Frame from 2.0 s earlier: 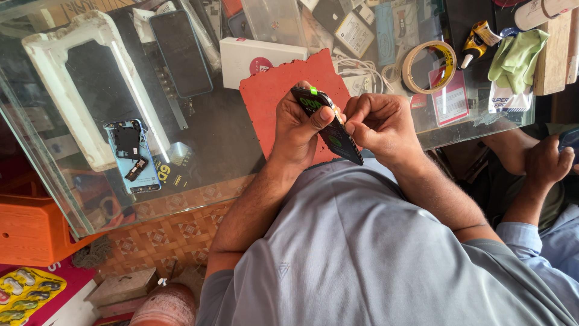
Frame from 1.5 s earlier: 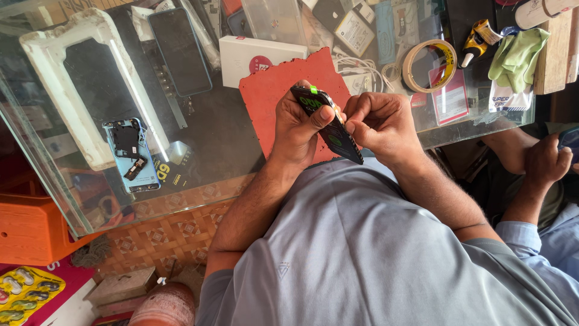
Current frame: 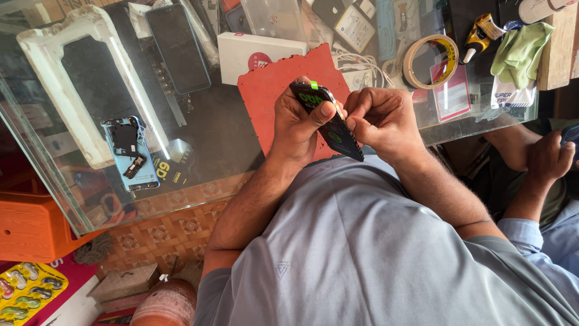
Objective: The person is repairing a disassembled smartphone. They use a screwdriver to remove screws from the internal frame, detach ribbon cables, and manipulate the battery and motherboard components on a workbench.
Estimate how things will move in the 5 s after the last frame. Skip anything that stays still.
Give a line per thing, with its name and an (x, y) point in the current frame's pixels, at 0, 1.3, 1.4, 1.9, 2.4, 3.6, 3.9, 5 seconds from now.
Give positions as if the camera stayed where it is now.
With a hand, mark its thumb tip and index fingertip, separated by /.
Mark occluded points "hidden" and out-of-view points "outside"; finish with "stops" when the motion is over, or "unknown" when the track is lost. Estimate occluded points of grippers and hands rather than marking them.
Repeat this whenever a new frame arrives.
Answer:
opened smartphone with exposed battery: (327, 120) (327, 120) (327, 121) (326, 124) (326, 174) (325, 157) (333, 139) (332, 134)
left hand: (330, 105)/(318, 98) (330, 106)/(319, 98) (330, 107)/(319, 98) (329, 112)/(316, 103) (313, 208)/(307, 187) (334, 178)/(309, 137) (343, 149)/(321, 117) (346, 137)/(324, 112)
right hand: (350, 123)/(359, 125) (349, 124)/(359, 125) (348, 125)/(357, 126) (347, 127)/(356, 131) (352, 162)/(360, 162) (354, 182)/(362, 153) (361, 147)/(365, 149) (357, 139)/(363, 141)

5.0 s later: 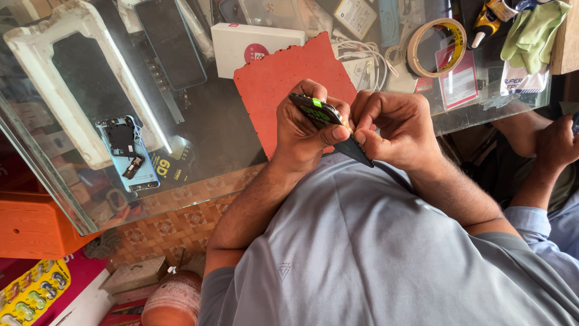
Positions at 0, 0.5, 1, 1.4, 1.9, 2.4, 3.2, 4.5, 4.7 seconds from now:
opened smartphone with exposed battery: (331, 129) (328, 123) (323, 101) (325, 101) (327, 95) (317, 101) (306, 96) (313, 94) (312, 96)
left hand: (345, 131)/(322, 106) (340, 120)/(322, 94) (331, 87)/(322, 78) (331, 86)/(326, 78) (331, 77)/(323, 64) (321, 126)/(300, 104) (297, 125)/(288, 105) (300, 124)/(296, 85) (309, 126)/(305, 85)
right hand: (357, 133)/(363, 135) (353, 125)/(360, 126) (341, 99)/(350, 103) (342, 96)/(351, 102) (355, 92)/(351, 93) (337, 103)/(339, 95) (325, 118)/(326, 89) (340, 92)/(339, 61) (341, 94)/(340, 59)

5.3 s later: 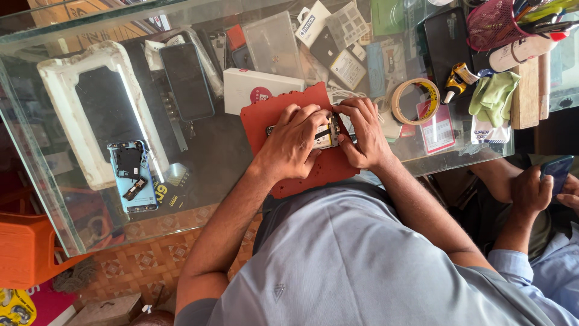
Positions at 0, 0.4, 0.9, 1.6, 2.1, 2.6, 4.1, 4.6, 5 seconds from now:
light blue phone back cover: (133, 177) (133, 177) (133, 177) (189, 135) (219, 129) stops
small black speaker module: (135, 188) (135, 188) (135, 188) (190, 160) (226, 141) (222, 148) (294, 143) (289, 150) (282, 150)
left hand: (312, 152)/(327, 115) (314, 155)/(331, 119) (211, 131)/(189, 119) (216, 131)/(164, 118) (219, 137)/(209, 133) (229, 147)/(218, 149) (299, 153)/(299, 142) (284, 150)/(287, 143) (275, 151)/(273, 144)
right hand: (342, 141)/(337, 108) (341, 141)/(339, 109) (342, 135)/(342, 104) (337, 133)/(338, 104) (336, 133)/(338, 104) (335, 135)/(337, 106) (304, 147)/(298, 134) (302, 155)/(284, 142) (293, 155)/(280, 141)

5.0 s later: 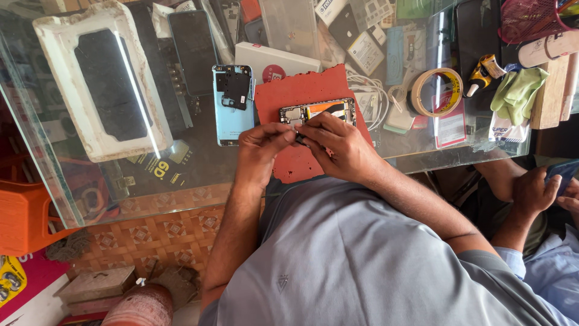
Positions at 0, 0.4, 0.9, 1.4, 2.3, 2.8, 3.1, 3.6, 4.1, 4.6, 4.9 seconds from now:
small black speaker module: (300, 137) (338, 115) (348, 115) (367, 118) (377, 109) (362, 112) (365, 118) (363, 117) (342, 108) stops
left hand: (289, 136)/(288, 129) (232, 122)/(231, 113) (280, 128)/(273, 122) (280, 124)/(275, 129) (334, 138)/(315, 114) (330, 135)/(321, 105) (330, 134)/(329, 103) (333, 133)/(332, 103) (331, 133)/(329, 104) (327, 134)/(331, 98) (327, 135)/(331, 96)
right hand: (310, 142)/(299, 127) (343, 115)/(339, 102) (354, 115)/(350, 104) (373, 111)/(372, 101) (385, 122)/(384, 112) (360, 125)/(364, 110) (363, 122)/(365, 112) (363, 121)/(364, 109) (339, 117)/(339, 104) (338, 118)/(334, 102) (356, 118)/(340, 103)

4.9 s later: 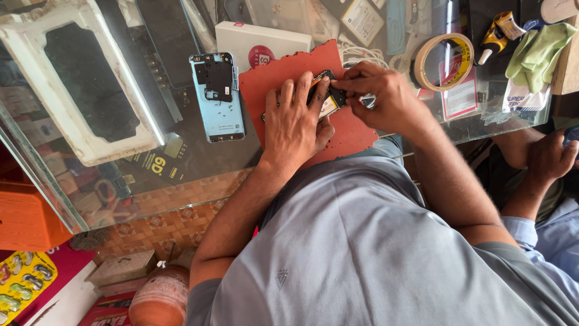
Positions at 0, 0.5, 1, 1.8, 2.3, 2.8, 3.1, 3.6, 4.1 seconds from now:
left hand: (323, 120)/(323, 77) (324, 120)/(325, 77) (324, 119)/(324, 76) (326, 119)/(327, 78) (328, 119)/(327, 78) (333, 116)/(333, 77) (331, 115)/(331, 78) (334, 113)/(332, 78) (347, 104)/(346, 96)
right hand: (353, 99)/(334, 84) (351, 101)/(338, 82) (350, 104)/(339, 85) (350, 105)/(342, 84) (353, 103)/(341, 83) (349, 105)/(340, 84) (347, 105)/(341, 81) (365, 100)/(350, 81) (385, 88)/(380, 80)

